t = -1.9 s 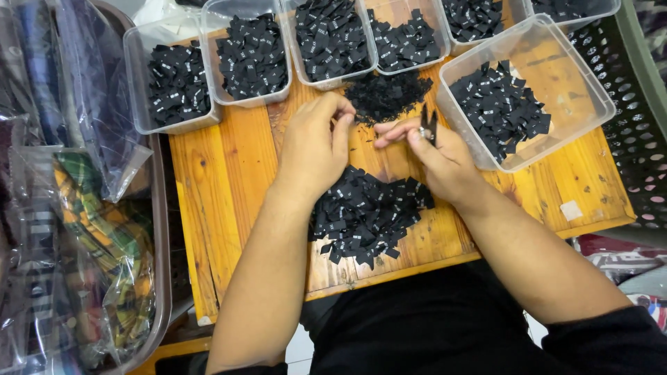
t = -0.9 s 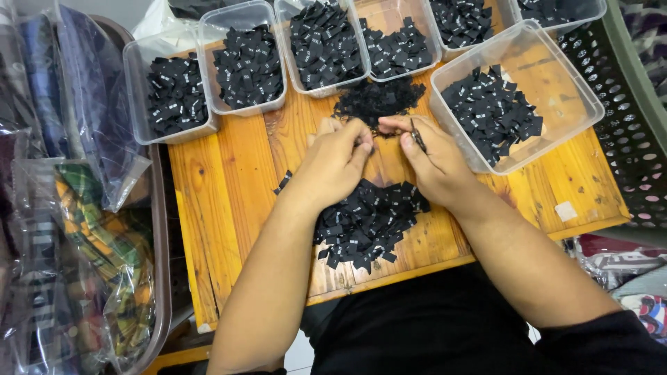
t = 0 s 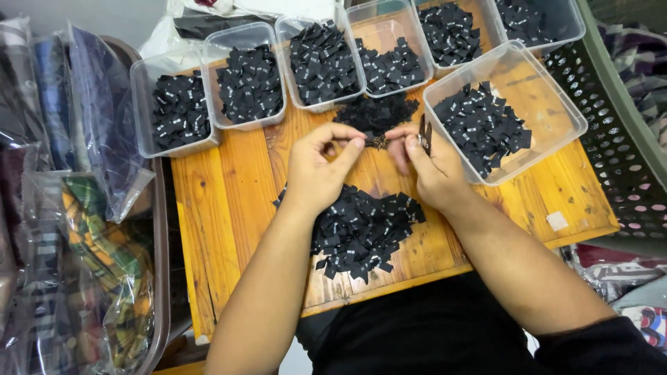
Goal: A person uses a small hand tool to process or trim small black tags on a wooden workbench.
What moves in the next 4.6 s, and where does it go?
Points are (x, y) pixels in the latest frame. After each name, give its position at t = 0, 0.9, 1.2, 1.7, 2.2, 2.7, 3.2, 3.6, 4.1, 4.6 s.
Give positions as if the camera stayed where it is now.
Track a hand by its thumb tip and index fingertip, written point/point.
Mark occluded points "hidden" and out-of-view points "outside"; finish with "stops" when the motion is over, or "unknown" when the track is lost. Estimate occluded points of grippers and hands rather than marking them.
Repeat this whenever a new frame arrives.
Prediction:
black metal thread snips: (425, 136) (424, 142) (425, 139) (419, 142) (410, 151) (401, 144) (386, 148) stops
small black fabric tag: hidden (387, 144) (387, 144) (381, 147) (382, 148) (372, 143) (373, 141) (376, 145) stops
left hand: (362, 143)/(363, 138) (365, 150)/(370, 138) (367, 148)/(363, 135) (380, 152)/(375, 145) (383, 154)/(380, 145) (373, 151)/(372, 139) (370, 144)/(370, 136) (374, 149)/(374, 144) (376, 151)/(378, 148) (376, 153)/(377, 150)
right hand: (408, 137)/(387, 135) (403, 140)/(399, 140) (404, 138)/(399, 141) (396, 142)/(390, 134) (387, 157)/(385, 151) (412, 136)/(387, 141) (391, 151)/(381, 158) (390, 151)/(381, 163) (390, 154)/(386, 168) (390, 155)/(390, 169)

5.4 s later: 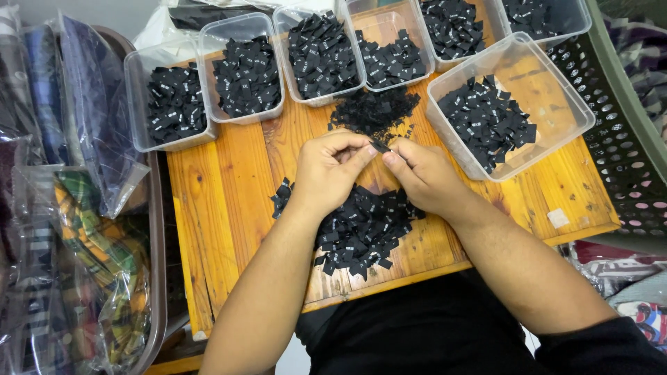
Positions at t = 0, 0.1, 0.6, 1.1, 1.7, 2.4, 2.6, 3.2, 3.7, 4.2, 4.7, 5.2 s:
black metal thread snips: (385, 149) (384, 147) (386, 141) (400, 136) (402, 142) (404, 147) (404, 148) (406, 153) (396, 151) (401, 154) stops
left hand: (374, 149)/(376, 146) (373, 148)/(375, 145) (371, 142)/(372, 135) (363, 136)/(369, 128) (369, 140)/(368, 129) (498, 128)/(513, 119) (441, 118)/(472, 83) (323, 198)/(331, 188) (330, 189)/(337, 186) (351, 174)/(354, 146) (348, 176)/(365, 160) (373, 176)/(371, 165)
right hand: (389, 152)/(392, 167) (390, 151)/(392, 167) (395, 143)/(390, 151) (402, 141)/(396, 132) (398, 146)/(398, 132) (416, 133)/(410, 117) (421, 135)/(416, 118) (389, 148)/(388, 131) (388, 154)/(384, 133) (396, 159)/(388, 144) (386, 164)/(387, 160) (381, 168)/(383, 164)

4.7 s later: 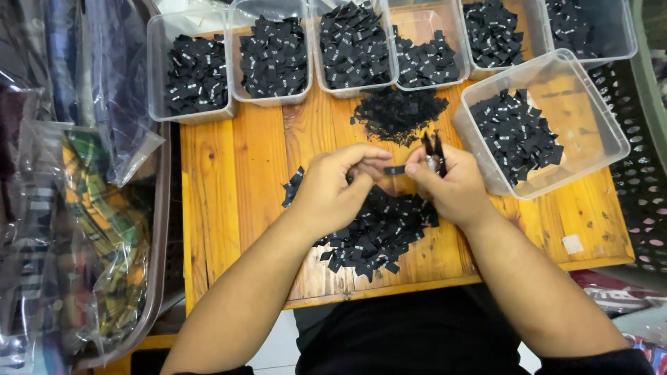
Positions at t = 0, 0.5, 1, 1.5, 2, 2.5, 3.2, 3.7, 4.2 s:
black metal thread snips: (435, 157) (430, 158) (424, 157) (399, 163) (407, 160) (399, 165) stops
small black fabric tag: (394, 170) (391, 170) (383, 153) (387, 155) (386, 153) (385, 153) (394, 160) stops
left hand: (370, 172)/(391, 158) (396, 176)/(397, 164) (379, 156)/(380, 148) (385, 156)/(386, 148) (381, 154)/(382, 149) (388, 158)/(386, 151) (394, 164)/(392, 155) stops
right hand: (408, 164)/(409, 161) (403, 168)/(404, 165) (438, 141)/(409, 140) (404, 172)/(402, 155) (413, 168)/(412, 152) (407, 170)/(406, 158) stops

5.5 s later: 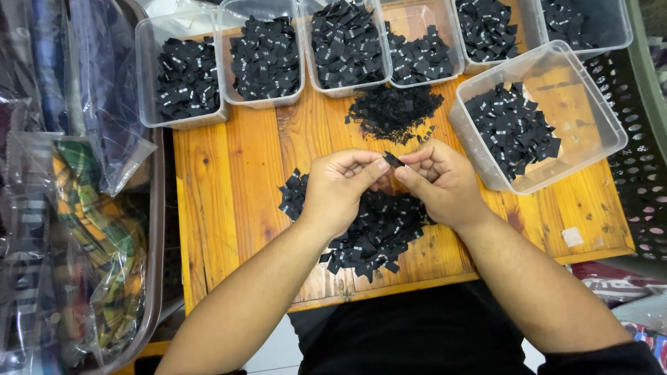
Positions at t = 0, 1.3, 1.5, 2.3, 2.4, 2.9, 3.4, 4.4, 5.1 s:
black metal thread snips: (397, 164) (401, 155) (396, 156) (393, 158) (393, 160) (391, 160) (390, 159) (390, 157) (411, 141)
small black fabric tag: (388, 157) (383, 153) (384, 152) (381, 151) (382, 152) (382, 153) (382, 152) (383, 151) (375, 151)
left hand: (387, 162)/(387, 157) (380, 156)/(381, 149) (380, 155)/(382, 148) (376, 154)/(379, 146) (376, 155)/(379, 147) (376, 155)/(379, 149) (378, 153)/(380, 150) (379, 151)/(381, 148) (365, 151)/(376, 139)
right hand: (401, 169)/(403, 156) (408, 160)/(407, 151) (406, 164)/(404, 155) (403, 161)/(396, 158) (402, 161)/(395, 159) (398, 162)/(394, 159) (398, 163)/(395, 160) (396, 161)/(393, 157) (416, 144)/(411, 136)

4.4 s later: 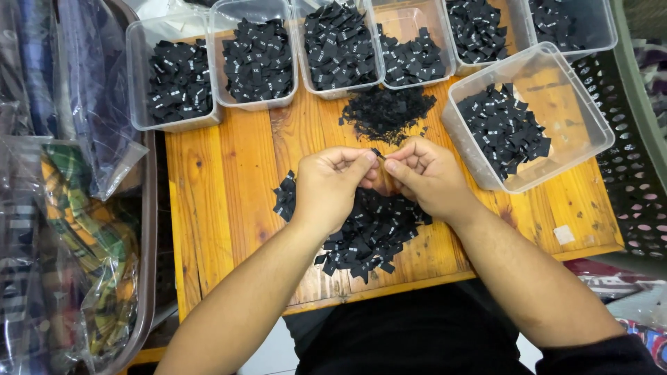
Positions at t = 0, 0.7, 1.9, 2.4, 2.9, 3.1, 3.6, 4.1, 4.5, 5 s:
black metal thread snips: (384, 158) (404, 142) (420, 161) (419, 160) (422, 155) stops
small black fabric tag: (376, 152) (369, 153) (385, 162) stops
left hand: (372, 153)/(374, 150) (358, 153)/(369, 141) (377, 168)/(383, 152) (380, 166)/(382, 155) (383, 166)/(383, 152) (383, 165)/(385, 153) (384, 172)/(383, 159) (383, 168)/(384, 161) (379, 166)/(380, 159) (383, 170)/(385, 159)
right hand: (389, 162)/(386, 158) (408, 145)/(403, 137) (390, 164)/(389, 155) (391, 163)/(390, 155) stops

